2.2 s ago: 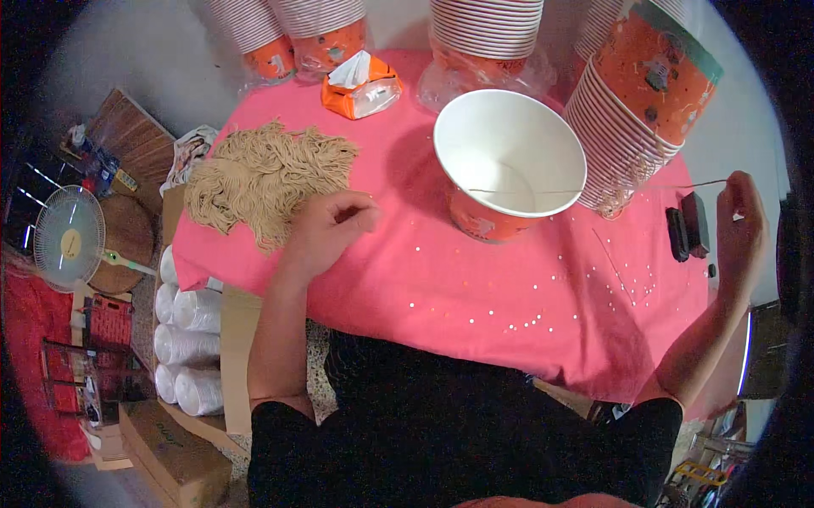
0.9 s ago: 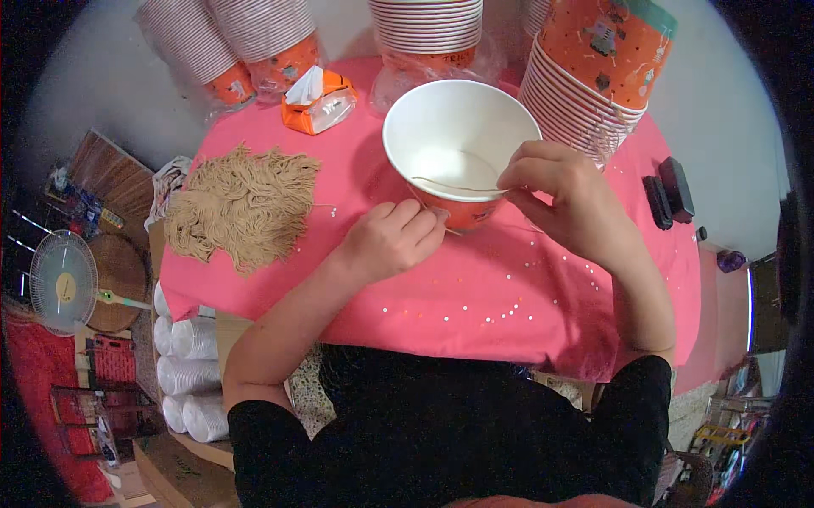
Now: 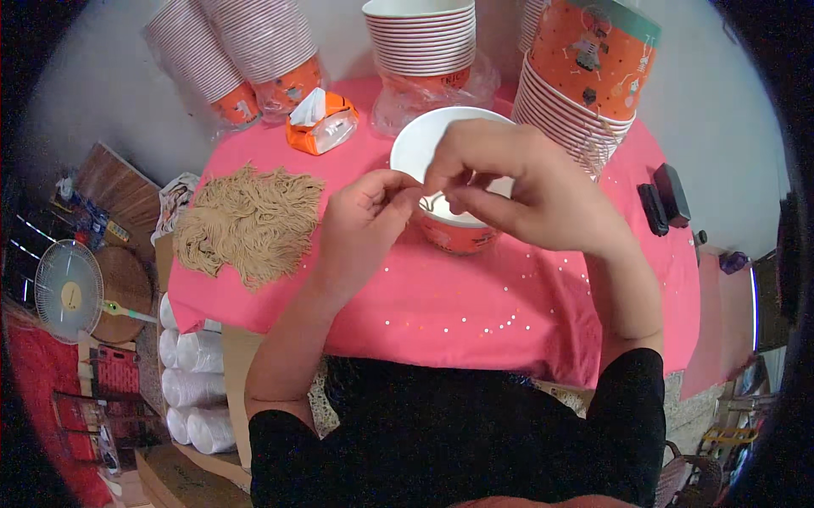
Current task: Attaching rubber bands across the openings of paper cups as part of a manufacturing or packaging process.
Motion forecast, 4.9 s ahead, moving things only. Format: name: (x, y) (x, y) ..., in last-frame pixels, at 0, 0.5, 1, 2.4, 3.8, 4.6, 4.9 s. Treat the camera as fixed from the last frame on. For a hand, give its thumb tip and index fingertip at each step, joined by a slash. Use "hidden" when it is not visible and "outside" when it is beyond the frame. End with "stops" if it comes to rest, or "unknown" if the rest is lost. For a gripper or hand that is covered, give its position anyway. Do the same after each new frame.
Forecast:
tan twine strand: (431, 203) (416, 168) (423, 188) (413, 200) (413, 204) (419, 206) (424, 207)
left hand: (411, 194)/(417, 188) (407, 194)/(416, 188) (389, 176)/(403, 182) (406, 209)/(407, 199) (388, 199)/(400, 201) (398, 204)/(406, 203) (409, 208)/(411, 202)
right hand: (457, 199)/(442, 191) (426, 155)/(410, 148) (447, 202)/(447, 183) (424, 208)/(419, 193) (425, 212)/(422, 202) (429, 206)/(431, 199) (438, 206)/(438, 201)

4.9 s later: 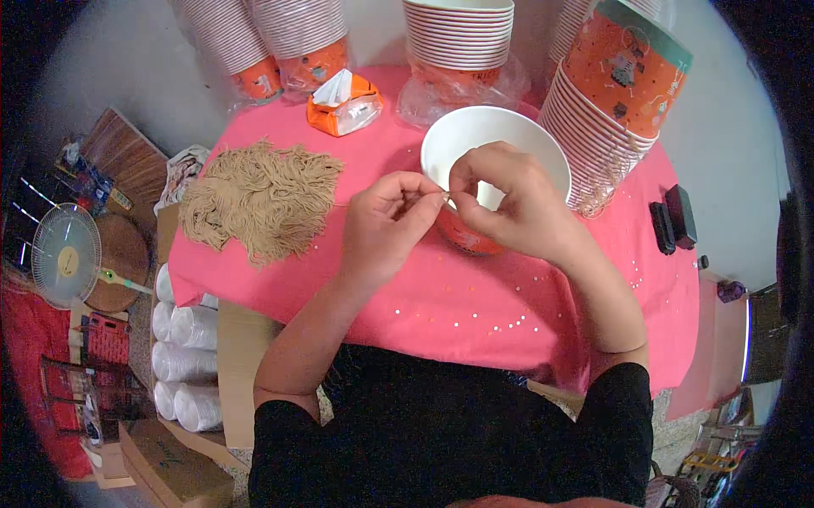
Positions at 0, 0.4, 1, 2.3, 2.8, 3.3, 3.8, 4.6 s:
orange printed paper bucket: (490, 180) (485, 181) (482, 184) (478, 183) (471, 178) (470, 182) (473, 172) (464, 170)
tan twine strand: (448, 198) (460, 198) (450, 197) (486, 134) (479, 157) (490, 136) (417, 193) (437, 168)
left hand: (434, 197)/(436, 191) (439, 203)/(438, 200) (428, 197)/(430, 193) (467, 257)/(471, 233) (394, 172)/(397, 153) (454, 278)/(470, 286) (435, 244)/(446, 251) (422, 252)/(432, 237)
right hand: (466, 198)/(467, 192) (481, 202)/(484, 192) (477, 203)/(478, 192) (503, 136)/(503, 128) (494, 167)/(486, 137) (512, 107)/(513, 103) (472, 228)/(456, 204) (499, 188)/(502, 181)

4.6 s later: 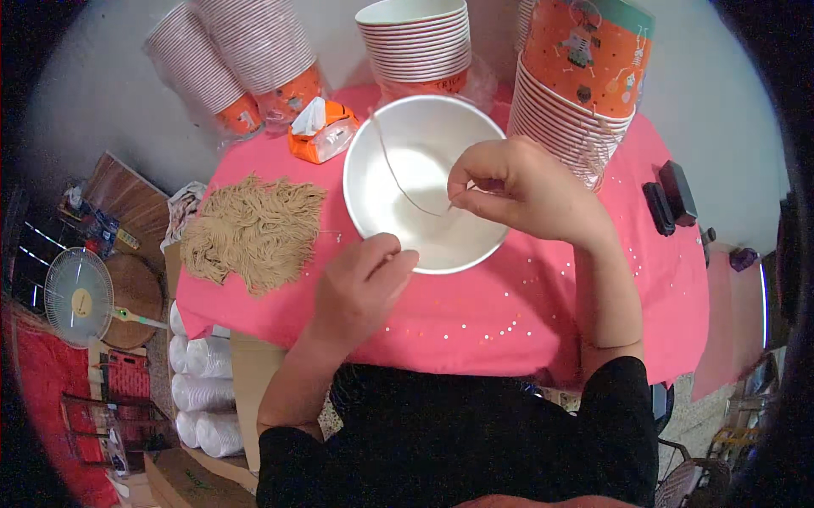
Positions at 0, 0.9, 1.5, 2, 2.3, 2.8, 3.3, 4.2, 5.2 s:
orange printed paper bucket: (426, 185) (404, 214) (429, 226) (428, 229) (431, 226) (414, 166) (419, 171) (423, 171) (421, 186)
tan twine strand: (399, 188) (402, 192) (417, 177) (421, 178) (422, 179) (401, 165) (430, 169) (431, 171) (428, 165)
left hand: (401, 270)/(408, 254) (360, 281)/(355, 263) (413, 239)/(409, 209) (412, 238)/(404, 217) (413, 238)/(402, 219) (396, 262)/(404, 255) (396, 280)/(409, 272) (398, 271)/(404, 271) (396, 238)/(387, 232)
right hand: (464, 198)/(466, 190) (447, 202)/(450, 192) (448, 138)/(450, 124) (439, 148)/(442, 132) (443, 148)/(445, 131) (455, 230)/(457, 218) (447, 254)/(450, 242) (445, 263)/(448, 250) (425, 245)/(420, 225)

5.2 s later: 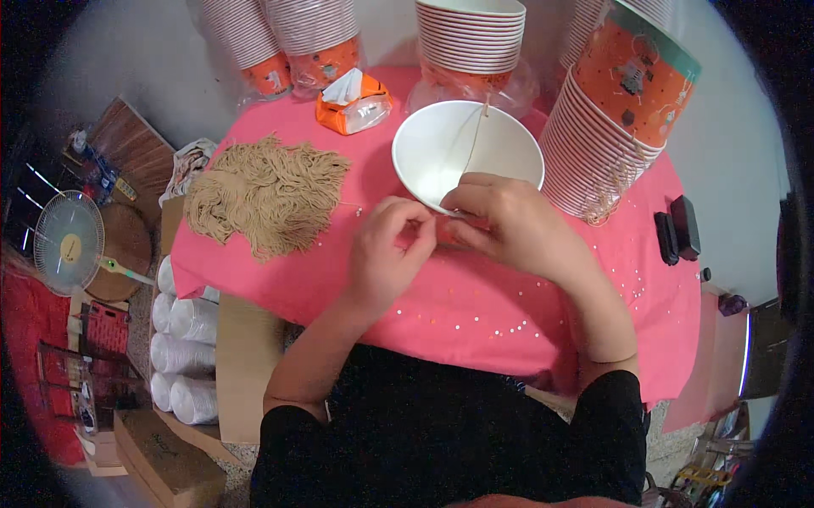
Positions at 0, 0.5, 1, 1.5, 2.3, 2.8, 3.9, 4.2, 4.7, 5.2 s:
orange printed paper bucket: (467, 171) (468, 172) (470, 180) (485, 176) (471, 178) stops
tan twine strand: (471, 152) (437, 208) (457, 196) (463, 205) (426, 191) (464, 198) (436, 209) (437, 210) (421, 202) (423, 198)
left hand: (424, 219)/(418, 212) (383, 159)/(387, 161) (431, 183)/(435, 179) (453, 206)/(462, 209) (413, 184)/(420, 190) (425, 208)/(427, 203) (427, 214)/(428, 204) (427, 211)/(428, 200) (409, 195)/(410, 196) (408, 197)/(415, 192)
right hand: (456, 231)/(455, 210) (465, 216)/(463, 212) (466, 191)/(448, 172) (444, 185)/(437, 170) (443, 203)/(439, 185) (504, 198)/(507, 185) (447, 206)/(450, 205) (442, 211)/(448, 220) (432, 205)/(440, 190) (436, 201)/(440, 191)

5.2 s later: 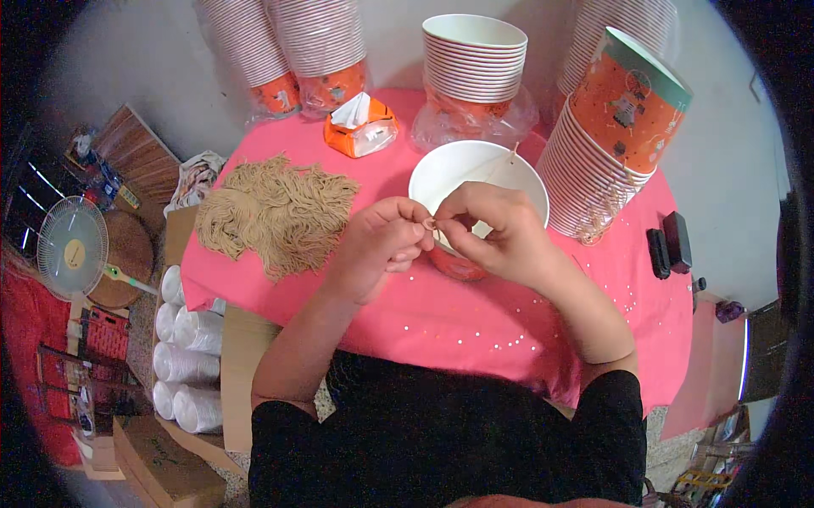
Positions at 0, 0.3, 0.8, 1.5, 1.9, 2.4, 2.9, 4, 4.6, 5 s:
orange printed paper bucket: (474, 210) (471, 208) (469, 206) (468, 204) (470, 212) (452, 182) (441, 209) (646, 63) (627, 106) (628, 92)
tan twine strand: (431, 226) (437, 223) (449, 220) (446, 216) (469, 177) (506, 232) (485, 244) (644, 112) (663, 160) hidden
left hand: (418, 225)/(424, 220) (423, 225)/(425, 220) (423, 232)/(420, 225) (431, 226)/(428, 221) (418, 230)/(415, 222) (407, 241)/(411, 222) (382, 234)/(371, 212) (399, 221)/(403, 213) (397, 219)/(402, 211) (407, 226)/(409, 220)
right hand: (443, 229)/(447, 221) (446, 228)/(454, 221) (472, 225)/(473, 213) (472, 229)/(465, 210) (500, 167)/(497, 155) (557, 234)/(553, 227) (520, 278)/(505, 246) unknown

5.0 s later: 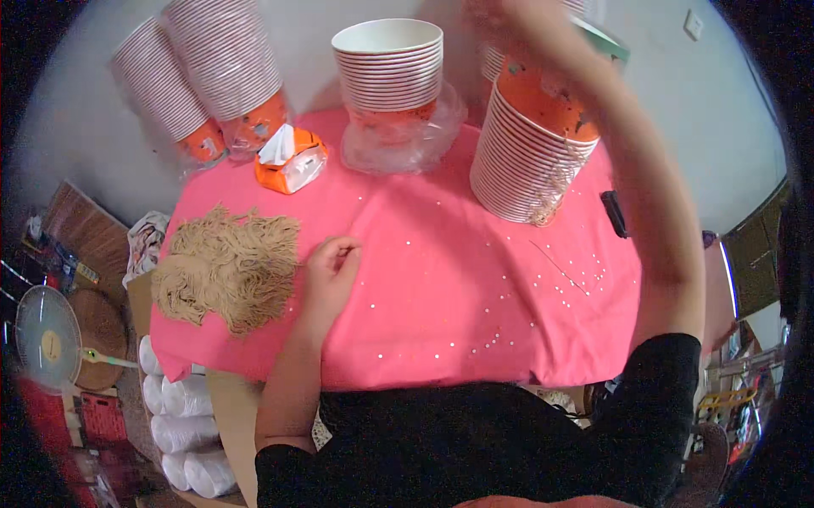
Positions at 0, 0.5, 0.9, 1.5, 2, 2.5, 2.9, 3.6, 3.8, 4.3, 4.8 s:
orange printed paper bucket: (387, 42) (378, 40) (382, 35) (362, 213) (395, 235) (416, 269) (389, 238) (388, 240) (401, 227) stops
tan twine strand: hidden hidden hidden (298, 242) (324, 265) hidden hidden (308, 254) (346, 283) (378, 293) (395, 298)
left hand: (356, 252)/(357, 246) (378, 260)/(377, 253) (339, 247)/(337, 242) (318, 263)/(311, 260) (328, 260)/(319, 261) (342, 234)/(347, 207) (363, 273)/(362, 251) (290, 266)/(283, 222) (322, 279)/(330, 231) (365, 291)/(354, 263) (387, 302)/(383, 302)
right hand: (486, 19)/(484, 15) (419, 46)/(421, 45) (420, 11)/(426, 0) (437, 179)/(433, 154) (461, 207)/(457, 192) (480, 214)/(467, 204) (456, 251)/(446, 234) (457, 240)/(444, 228) (443, 248)/(434, 235) (411, 306)/(407, 281) (419, 289)/(416, 279)

